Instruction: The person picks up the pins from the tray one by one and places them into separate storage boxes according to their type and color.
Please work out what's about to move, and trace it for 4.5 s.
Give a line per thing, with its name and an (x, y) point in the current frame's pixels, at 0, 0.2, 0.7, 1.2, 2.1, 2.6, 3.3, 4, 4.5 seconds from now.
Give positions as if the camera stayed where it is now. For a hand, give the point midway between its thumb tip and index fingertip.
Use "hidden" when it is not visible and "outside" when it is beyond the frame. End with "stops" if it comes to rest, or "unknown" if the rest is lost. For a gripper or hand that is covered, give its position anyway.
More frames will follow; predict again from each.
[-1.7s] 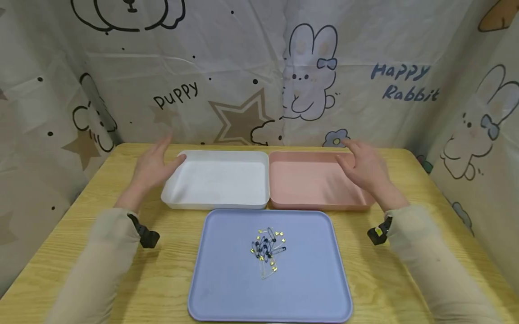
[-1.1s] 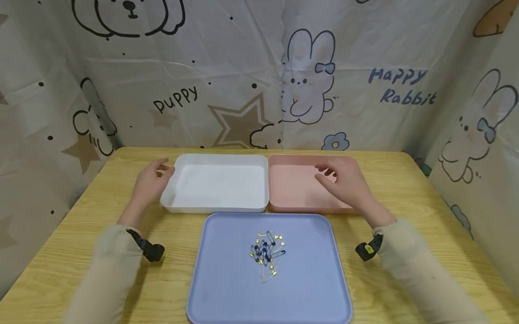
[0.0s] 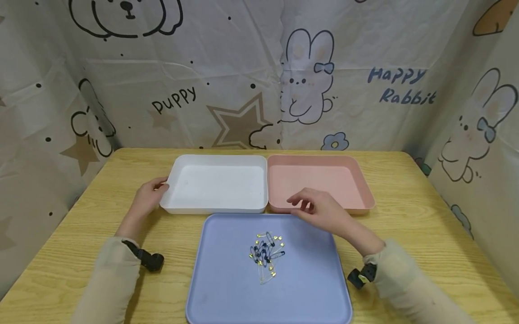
gold safety pin: (274, 238) (274, 238) (274, 238) (274, 239) (275, 240) (276, 239) (273, 226) (264, 209) (260, 195)
right hand: (289, 206) (285, 213) (278, 231) (276, 241) (278, 243) (280, 238) (276, 223) (267, 205) (264, 193)

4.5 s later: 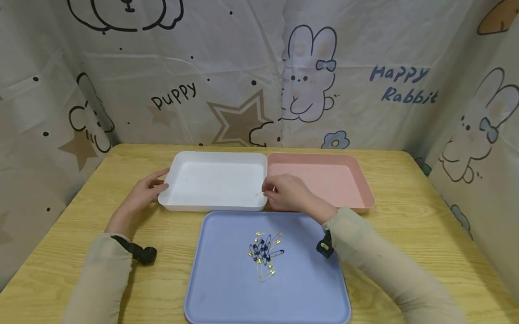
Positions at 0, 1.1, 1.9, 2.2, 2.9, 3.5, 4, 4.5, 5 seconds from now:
gold safety pin: (261, 233) (261, 233) (261, 233) (261, 233) (261, 233) (261, 233) (261, 233) (261, 229) (256, 221)
right hand: (264, 191) (257, 186) (265, 211) (268, 220) (268, 228) (269, 229) (268, 229) (267, 225) (262, 217)

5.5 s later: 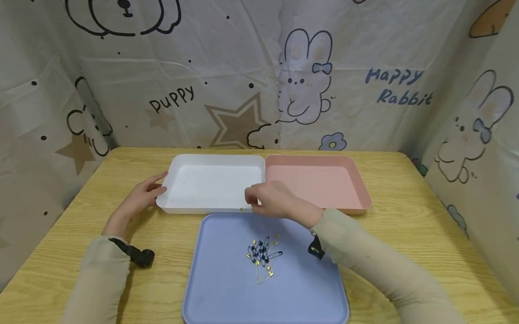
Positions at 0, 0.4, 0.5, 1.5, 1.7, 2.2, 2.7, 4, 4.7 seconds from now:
gold safety pin: (246, 209) (242, 194) (240, 191) (230, 188) stops
right hand: (251, 203) (246, 189) (245, 187) (235, 184) (235, 184) (237, 185) (245, 189) (253, 237) (256, 242)

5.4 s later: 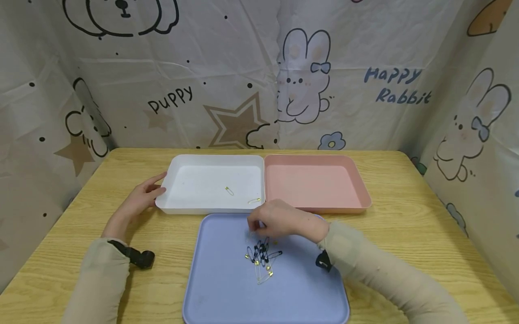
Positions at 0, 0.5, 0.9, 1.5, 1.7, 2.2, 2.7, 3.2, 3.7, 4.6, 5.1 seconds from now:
gold safety pin: (253, 232) (250, 211) (249, 196) (244, 191) (243, 193) stops
right hand: (254, 229) (251, 208) (249, 194) (247, 188) (246, 187) (246, 189) (248, 192) (255, 196) (265, 209) (276, 233) (277, 236)

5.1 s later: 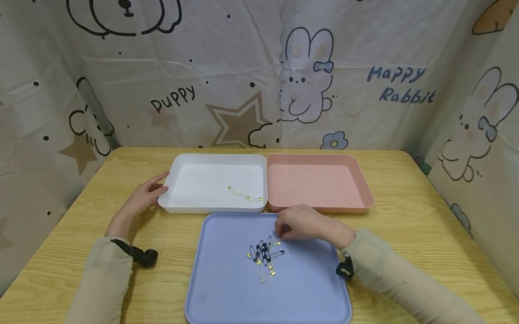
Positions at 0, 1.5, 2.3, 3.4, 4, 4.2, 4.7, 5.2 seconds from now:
gold safety pin: (278, 237) (258, 199) (249, 190) (244, 192) stops
right hand: (279, 236) (259, 197) (252, 187) (247, 189) (248, 188) (249, 189) (259, 196) (272, 221)

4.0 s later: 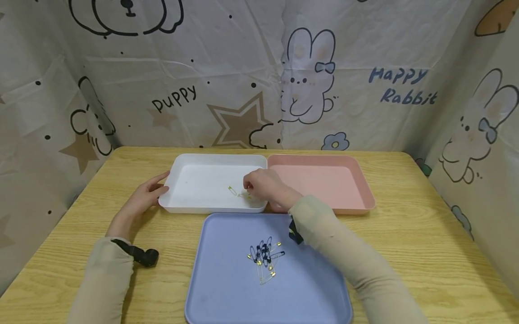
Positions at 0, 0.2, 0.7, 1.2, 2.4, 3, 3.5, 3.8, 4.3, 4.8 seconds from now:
gold safety pin: (277, 245) (277, 245) (277, 245) (277, 245) (273, 232) (260, 201) (253, 193) stops
right hand: (248, 189) (249, 190) (259, 196) (273, 221) (276, 229) (261, 202) (252, 192) (251, 190) (252, 191) (255, 197)

